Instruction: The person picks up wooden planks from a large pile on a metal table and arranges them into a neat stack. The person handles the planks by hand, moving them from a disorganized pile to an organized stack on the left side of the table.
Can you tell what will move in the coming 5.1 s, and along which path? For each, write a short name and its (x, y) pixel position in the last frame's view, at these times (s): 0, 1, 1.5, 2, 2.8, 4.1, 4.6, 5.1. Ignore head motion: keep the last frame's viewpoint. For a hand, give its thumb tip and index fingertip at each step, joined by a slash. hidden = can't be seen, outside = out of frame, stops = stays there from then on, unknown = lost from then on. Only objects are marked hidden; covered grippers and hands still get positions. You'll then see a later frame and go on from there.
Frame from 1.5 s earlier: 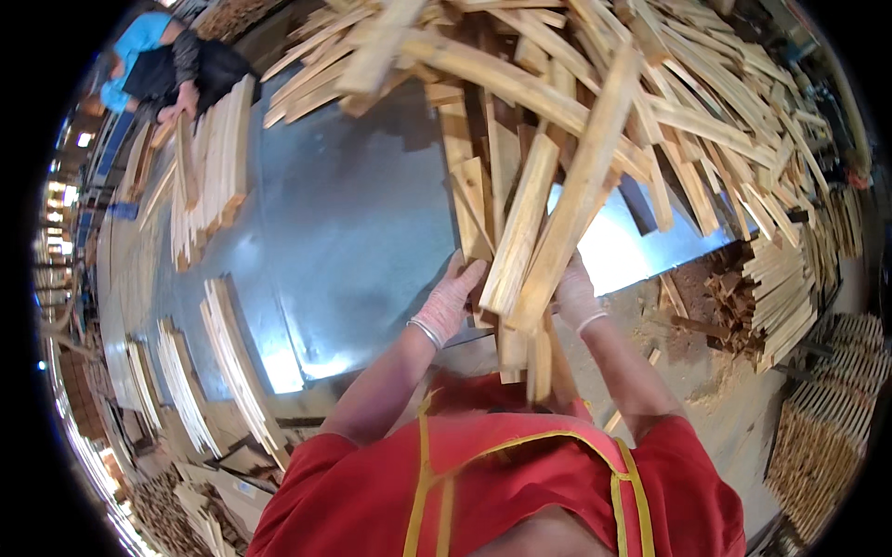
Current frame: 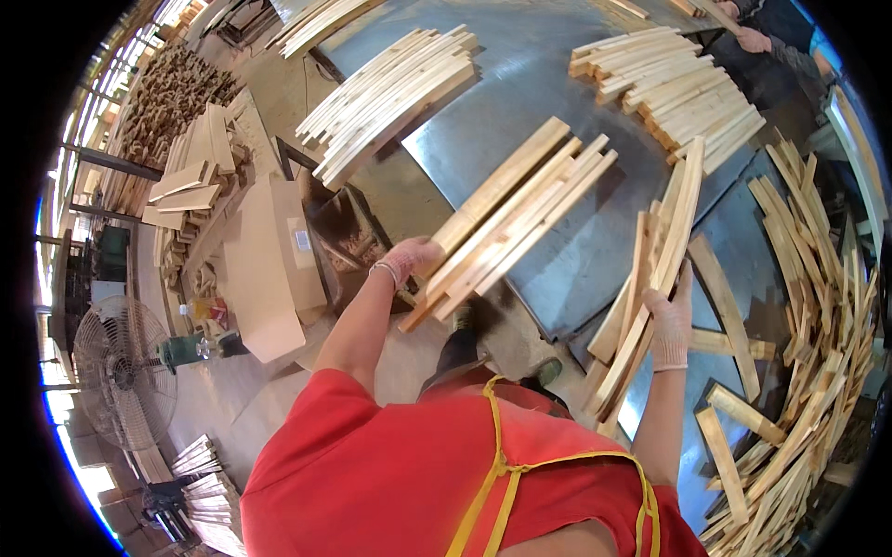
bundle of wooden planks: (507, 220) (448, 124) (446, 114) (446, 114) hidden hidden hidden hidden
small bundle of wooden planks: (649, 285) (642, 259) (660, 259) (555, 209) (521, 128) (487, 149) stops
pale wooden plank: hidden hidden hidden hidden (722, 347) (716, 329) (641, 302) (517, 164)
pair of wooden planks: hidden hidden hidden hidden (758, 421) (766, 363) (666, 324) (661, 323)
wide wooden plank: hidden hidden hidden hidden (738, 476) (693, 495) (579, 452) (561, 385)
left hand: (434, 247)/(426, 241) (413, 186)/(403, 153) (562, 275)/(570, 270) (527, 223)/(522, 208) (518, 166)/(528, 127) (677, 350)/(670, 340) (576, 347)/(578, 321) (440, 212)/(451, 184)
right hand: (647, 288)/(673, 256) (514, 173)/(556, 155) (631, 260)/(657, 258) (539, 225)/(554, 227) (707, 393)/(704, 384) (698, 376)/(717, 362) (608, 352)/(624, 344) (579, 415)/(561, 396)

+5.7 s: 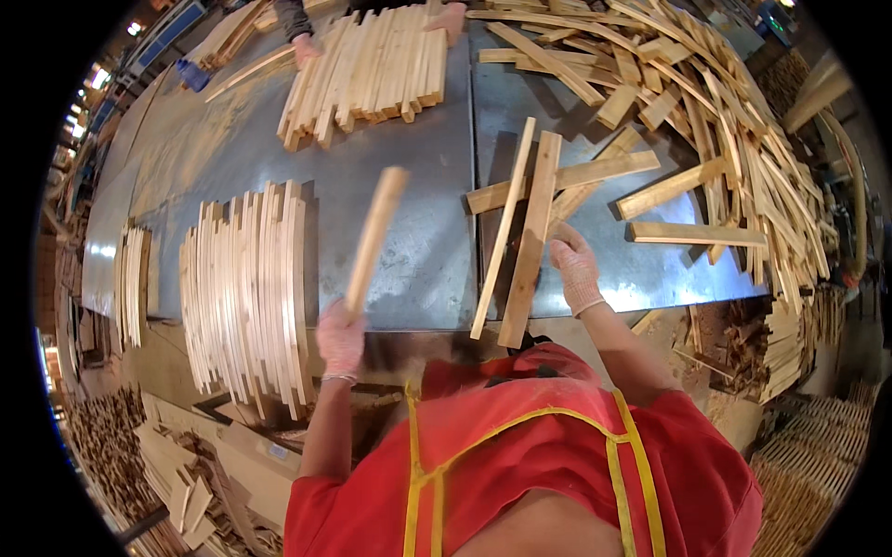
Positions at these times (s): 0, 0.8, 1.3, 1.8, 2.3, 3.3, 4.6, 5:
pair of wooden planks: (519, 234) (501, 183) (411, 229) (314, 297) (314, 297) hidden hidden hidden
wide wooden plank: (371, 251) (304, 293) (304, 293) hidden hidden hidden hidden hidden
wooden plank with angled tip: (546, 63) (542, 60) (560, 175) (544, 192) (403, 209) (321, 299) hidden hidden
long flat wooden plank: (564, 178) (564, 178) (564, 178) (564, 178) (551, 180) (223, 300) (220, 298) (240, 288)
tan wooden plank: (588, 181) (588, 181) (588, 181) (588, 181) (568, 195) (218, 320) hidden hidden
left hand: (360, 318)/(352, 304) (496, 274)/(470, 229) (425, 303)/(383, 277) (426, 293)/(394, 266) (426, 271)/(392, 258) (254, 303)/(252, 300) (191, 354)/(184, 360) (191, 325)/(196, 328)
right hand: (551, 242)/(550, 230) (565, 94)/(573, 83) (580, 230)/(558, 223) (569, 263)/(534, 260) (576, 184)/(560, 158) (455, 241)/(443, 216) (344, 312)/(353, 292) (355, 330)/(376, 301)

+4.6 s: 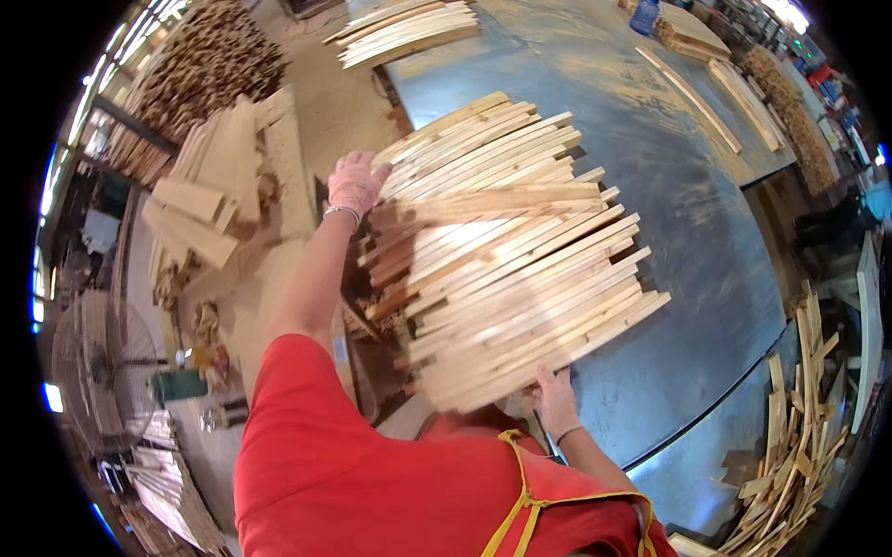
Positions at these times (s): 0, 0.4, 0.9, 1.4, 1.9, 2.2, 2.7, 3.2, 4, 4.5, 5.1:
long flat wooden plank: (488, 205) (503, 216) (596, 214) (606, 201) stops
thick wooden plank: (698, 541) (698, 541) (698, 541) (684, 550) (652, 464) (645, 350) (624, 361) hidden hidden hidden hidden
thick wooden plank: outside outside outside outside outside outside (649, 386) (686, 372) (686, 372) hidden hidden
yellowish wooden plank: hidden hidden hidden hidden hidden hidden hidden hidden (691, 459) (650, 381) (650, 381)
left hand: (387, 173)/(369, 159) (414, 148)/(410, 151) (514, 147)/(495, 147) (608, 318)/(627, 290) (640, 492)/(643, 477) (611, 390)/(625, 371) (506, 381)/(495, 359) (606, 400)/(620, 373) (572, 360)/(560, 332) (497, 304)/(469, 304) (500, 302)/(488, 276)
right hand: (537, 370)/(552, 357) (523, 387)/(551, 383) (606, 353)/(621, 354) (702, 523)/(704, 539) (641, 547)/(667, 535) outside/(681, 545) (697, 362)/(684, 363) (703, 484)/(701, 486) (652, 461)/(656, 450) (645, 404)/(650, 397) (637, 405)/(646, 400)

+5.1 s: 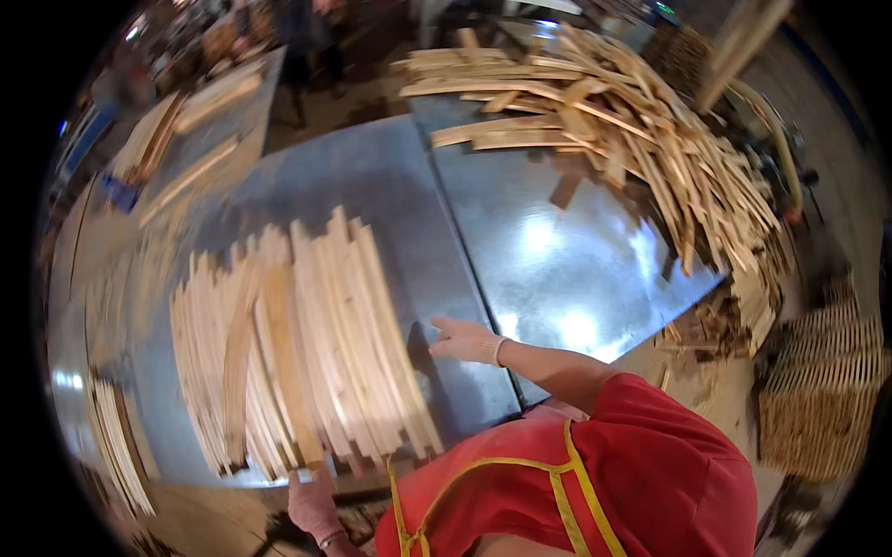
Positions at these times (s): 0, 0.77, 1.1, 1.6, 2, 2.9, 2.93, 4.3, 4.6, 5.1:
orange-brown wooden plank: (288, 359) (330, 354) stops
wide golden wooden plank: hidden (627, 161) (606, 187) (400, 324) (403, 300) hidden hidden hidden hidden hidden
long yellowish wooden plank: hidden (671, 166) (672, 162) (606, 271) (460, 310) hidden hidden hidden hidden hidden
bunch of flat wooden planks: hidden hidden hidden hidden hidden hidden hidden (583, 314) (530, 301) (434, 355)
left hand: (320, 471)/(300, 473) (601, 191)/(579, 174) (578, 257)/(564, 259) (432, 418)/(404, 407) (432, 368)/(406, 347) (710, 174)/(685, 153) (709, 170)/(683, 152) (580, 349)/(559, 341) (531, 393)/(509, 389) (560, 356)/(526, 347)
right hand: (435, 346)/(441, 321) (676, 188)/(665, 189) (648, 175)/(662, 182) (593, 284)/(587, 281) (461, 380)/(457, 374) (717, 170)/(717, 172) (715, 169)/(715, 170) (605, 308)/(620, 274) stops

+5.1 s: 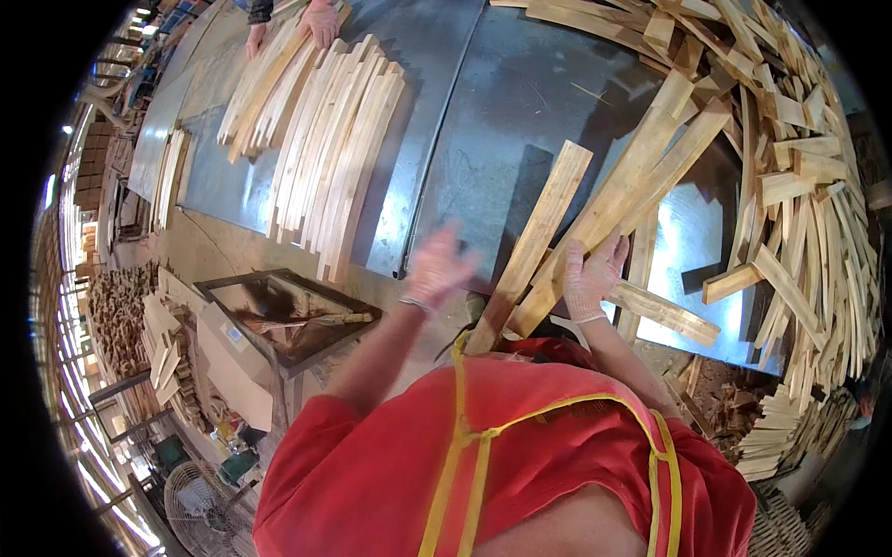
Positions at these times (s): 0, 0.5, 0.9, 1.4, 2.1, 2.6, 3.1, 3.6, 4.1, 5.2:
flat wooden plank: (532, 244) (534, 233) (469, 208) (373, 158) (362, 183) hidden hidden hidden hidden hidden
pair of golden wooden planks: (613, 195) (604, 195) (500, 154) (499, 158) (437, 182) (405, 165) (399, 182) hidden hidden hidden
knotty wooden plank: (652, 309) (652, 309) (652, 309) (607, 293) (607, 206) (429, 169) (396, 164) (396, 164) hidden hidden
long tan wooden plank: (666, 174) (660, 177) (656, 185) (656, 185) (607, 195) (436, 163) (398, 155) (398, 155) hidden hidden
narrow pale wooden plank: (640, 272) (640, 272) (640, 272) (640, 272) (640, 272) (640, 272) (640, 272) (517, 172) (422, 174) hidden
left hand: (472, 250)/(450, 218) (491, 279)/(475, 241) (478, 252)/(466, 243) (387, 186)/(366, 157) (423, 223)/(427, 198) (374, 236)/(362, 208) (341, 262)/(351, 266) (335, 231)/(324, 220) (364, 201)/(346, 181) (625, 162)/(645, 119)
right hand: (570, 243)/(621, 228) (566, 229)/(610, 214) (500, 175)/(523, 155) (624, 322)/(641, 281) (608, 192)/(630, 180) (421, 166)/(458, 136) (495, 181)/(528, 149) (522, 170)/(543, 161) (389, 61)/(392, 51) (850, 201)/(842, 205)

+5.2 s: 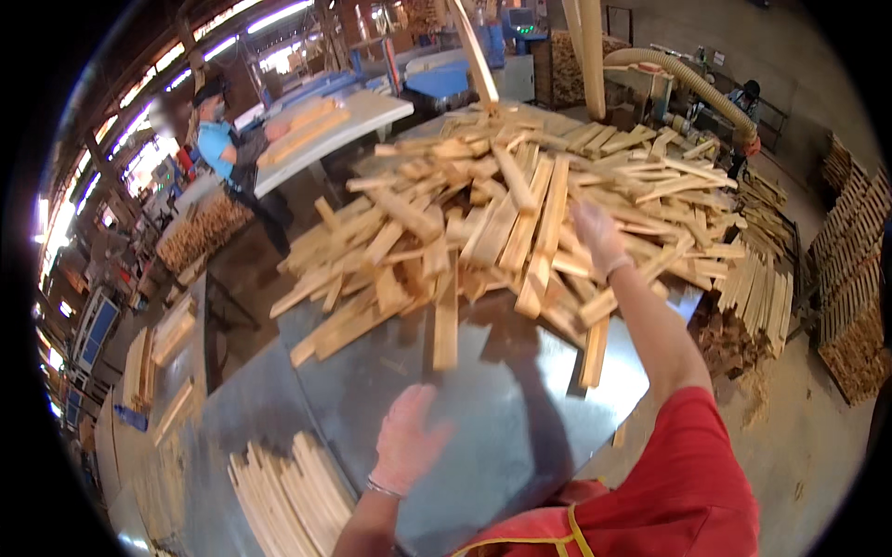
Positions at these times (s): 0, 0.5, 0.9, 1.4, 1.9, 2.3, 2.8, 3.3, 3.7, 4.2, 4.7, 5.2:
pair of pale wooden planks: hidden (499, 226) (489, 298) (425, 493) (398, 530) (400, 495) (362, 513) (362, 522) hidden hidden hidden hidden
golden wooden plank: hidden (528, 221) (514, 274) (467, 478) (438, 484) (438, 484) (438, 484) (418, 501) (393, 509) (394, 508) hidden hidden
pair of long wooden planks: hidden (545, 241) (538, 298) (476, 430) (438, 432) (454, 445) (406, 492) (374, 503) (369, 501) (369, 501) hidden hidden
light flat wooden plank: hidden hidden (530, 268) (399, 431) (399, 431) (399, 431) (399, 431) (399, 431) (395, 432) (423, 478) (417, 508) (417, 508)
left hand: (446, 423)/(429, 387) (512, 249)/(484, 233) (506, 391)/(463, 361) outside/(445, 543) outside (460, 542)/(428, 531) (416, 555)/(387, 552) (429, 546)/(389, 536) (433, 545)/(387, 540) (429, 544)/(389, 539) (407, 536)/(381, 537) (391, 540)/(370, 537)
right hand: (572, 202)/(575, 209) (540, 229)/(557, 223) (522, 357)/(539, 320) (475, 484)/(479, 459) (452, 460)/(448, 425) (470, 478)/(460, 443) (412, 530)/(408, 495) (406, 517)/(409, 493) (414, 433)/(388, 408) (419, 492)/(441, 488) (316, 442)/(312, 436) (350, 455)/(342, 455)

